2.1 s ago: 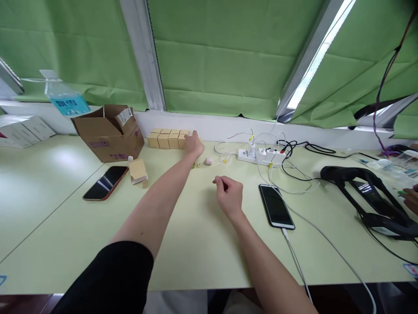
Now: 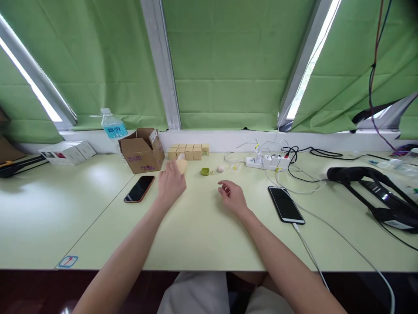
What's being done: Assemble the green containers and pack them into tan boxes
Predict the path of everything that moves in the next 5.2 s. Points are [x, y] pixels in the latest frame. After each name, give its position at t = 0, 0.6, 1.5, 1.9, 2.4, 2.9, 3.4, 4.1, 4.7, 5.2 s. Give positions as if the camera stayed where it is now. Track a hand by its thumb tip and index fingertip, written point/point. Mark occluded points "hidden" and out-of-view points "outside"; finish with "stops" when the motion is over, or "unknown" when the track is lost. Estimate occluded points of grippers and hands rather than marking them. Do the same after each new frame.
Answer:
tan box with green label: [181, 163] [219, 180] [215, 187] [219, 187] [216, 185] [215, 185] [211, 184] [208, 203] stops
green container: [204, 172] [204, 172] [204, 172] [204, 172] [204, 172] [204, 172] [204, 172] [204, 172] [201, 170] [200, 164]
left hand: [182, 175]/[178, 161] [211, 189]/[212, 172] [213, 188]/[216, 178] [214, 199]/[217, 177] [217, 190]/[214, 179] unknown
right hand: [219, 189]/[217, 186] [221, 181]/[226, 174] [217, 193]/[218, 178] [220, 188]/[222, 176] [221, 191]/[219, 177] [219, 193]/[218, 179] [213, 197]/[213, 187] [222, 181]/[217, 178] [213, 178]/[212, 177] [221, 173]/[219, 173]

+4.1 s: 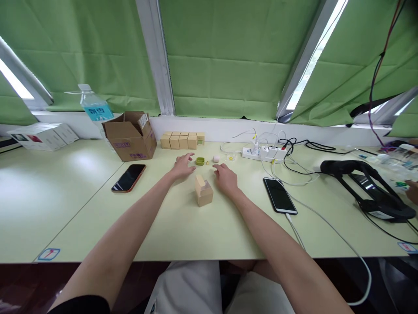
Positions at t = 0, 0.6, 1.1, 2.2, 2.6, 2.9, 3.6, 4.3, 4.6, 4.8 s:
green container: [200, 161] [195, 159] [195, 152] [212, 189] [217, 175] [214, 166] [210, 164] [216, 168] stops
small yellow-green loop insert: [208, 162] [206, 166] [214, 160] hidden hidden hidden [216, 166] hidden hidden hidden
left hand: [195, 168]/[195, 156] [196, 164]/[191, 156] [196, 160]/[188, 150] [193, 159]/[195, 155] [201, 161]/[202, 155] [211, 177]/[215, 156] [209, 173]/[210, 156] [213, 176]/[214, 159] [214, 177]/[216, 162] [214, 176]/[216, 163]
right hand: [217, 172]/[212, 168] [208, 168]/[207, 167] [216, 163]/[214, 163] [213, 182]/[208, 179] [223, 171]/[216, 163] [222, 161]/[215, 149] [217, 168]/[213, 164] [217, 166]/[211, 167] stops

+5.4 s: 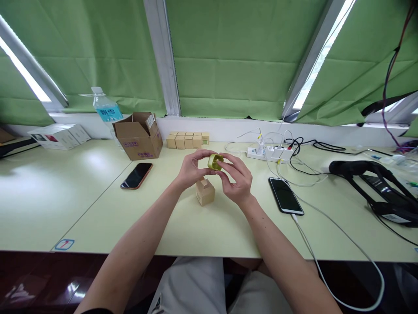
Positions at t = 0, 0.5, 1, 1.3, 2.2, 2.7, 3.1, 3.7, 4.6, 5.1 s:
green container: [216, 162] [216, 163] [215, 163] [214, 158] [206, 154] [214, 161] [215, 162] [216, 163] [212, 156] [214, 165]
small yellow-green loop insert: hidden hidden hidden hidden [200, 153] [207, 158] [208, 160] [209, 161] hidden hidden
pale pink rounded piece: hidden hidden hidden hidden [225, 150] [223, 163] [224, 164] [225, 165] [217, 159] [218, 167]
left hand: [218, 172]/[216, 155] [219, 173]/[218, 155] [219, 173]/[217, 156] [216, 168]/[212, 150] [207, 162]/[207, 146] [211, 166]/[216, 153] [212, 167]/[217, 155] [213, 167]/[219, 156] [218, 162]/[220, 149] [220, 173]/[226, 156]
right hand: [219, 170]/[214, 162] [220, 171]/[212, 162] [219, 170]/[209, 164] [226, 165]/[223, 156] [221, 150]/[224, 149] [220, 162]/[220, 161] [221, 162]/[220, 162] [222, 163]/[220, 164] [222, 167]/[223, 153] [219, 171]/[213, 160]

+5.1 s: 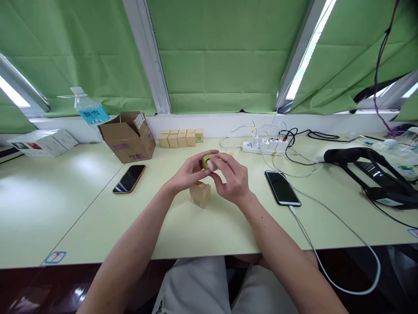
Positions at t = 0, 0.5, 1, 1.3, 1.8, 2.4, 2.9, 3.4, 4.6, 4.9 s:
left hand: [213, 170]/[219, 152] [215, 167]/[218, 154] [217, 166]/[218, 153] [217, 167]/[219, 153] [215, 168]/[219, 154] [218, 165]/[219, 152] [218, 166]/[218, 151] [218, 166]/[218, 150] [202, 162]/[218, 160] [204, 160]/[216, 163]
right hand: [212, 168]/[206, 157] [214, 168]/[206, 159] [214, 168]/[208, 159] [215, 168]/[209, 159] [214, 169]/[208, 159] [216, 169]/[210, 157] [215, 168]/[210, 155] [215, 168]/[215, 156] [214, 170]/[206, 160] [211, 171]/[204, 159]

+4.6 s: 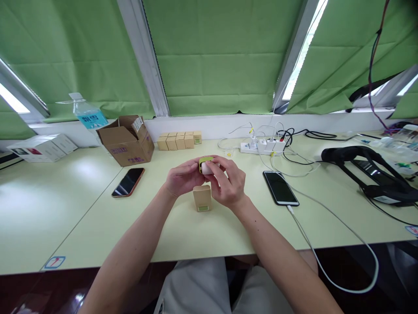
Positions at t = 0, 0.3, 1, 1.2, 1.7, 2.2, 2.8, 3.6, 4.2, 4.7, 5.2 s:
tan box with green label: [203, 199] [203, 199] [203, 199] [203, 199] [203, 199] [203, 199] [203, 199] [204, 195] [201, 188] stops
green container: [204, 163] [204, 163] [195, 153] [198, 156] [201, 156] [209, 165] [212, 168] [216, 171] [215, 175] [216, 173] [217, 161]
pale pink rounded piece: [206, 168] [206, 168] [201, 151] [205, 155] [206, 156] [214, 166] hidden hidden hidden hidden hidden
clear plastic cap: [229, 154] [229, 154] [231, 154] [231, 156] [219, 163] [219, 167] [217, 169] hidden hidden hidden hidden
left hand: [199, 165]/[215, 162] [201, 163]/[213, 165] [199, 159]/[195, 147] [202, 162]/[199, 148] [203, 164]/[202, 150] [206, 171]/[210, 157] [208, 175]/[216, 160] [215, 195]/[201, 172] [192, 178]/[197, 163] [197, 184]/[205, 181] [195, 187]/[204, 176]
right hand: [211, 172]/[204, 163] [209, 173]/[202, 162] [231, 160]/[235, 150] [229, 157]/[228, 154] [219, 163]/[223, 152] [214, 170]/[214, 159] [214, 171]/[213, 160] [215, 177]/[216, 167] [214, 175]/[210, 175] [223, 165]/[219, 163] [223, 158]/[223, 161]

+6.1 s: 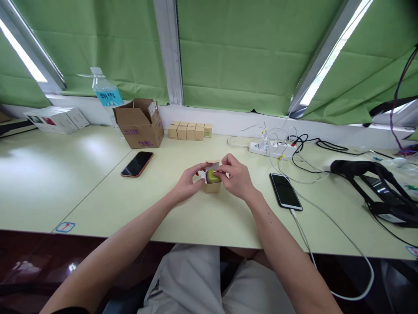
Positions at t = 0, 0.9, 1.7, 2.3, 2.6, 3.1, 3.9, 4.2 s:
tan box with green label: [212, 181] [213, 183] [212, 182] [219, 172] [219, 171] [216, 155] [207, 136] [207, 137]
left hand: [203, 180]/[212, 165] [211, 175]/[210, 169] [208, 181]/[209, 184] [211, 168]/[210, 165] [212, 172]/[214, 164] [211, 165]/[213, 162] [217, 147]/[213, 140] [215, 144]/[212, 138]
right hand: [217, 171]/[216, 176] [217, 178]/[217, 172] [217, 180]/[219, 186] [233, 163]/[231, 167] [226, 166]/[231, 163] [221, 167]/[221, 160] [221, 170]/[220, 162] [221, 171]/[219, 163]

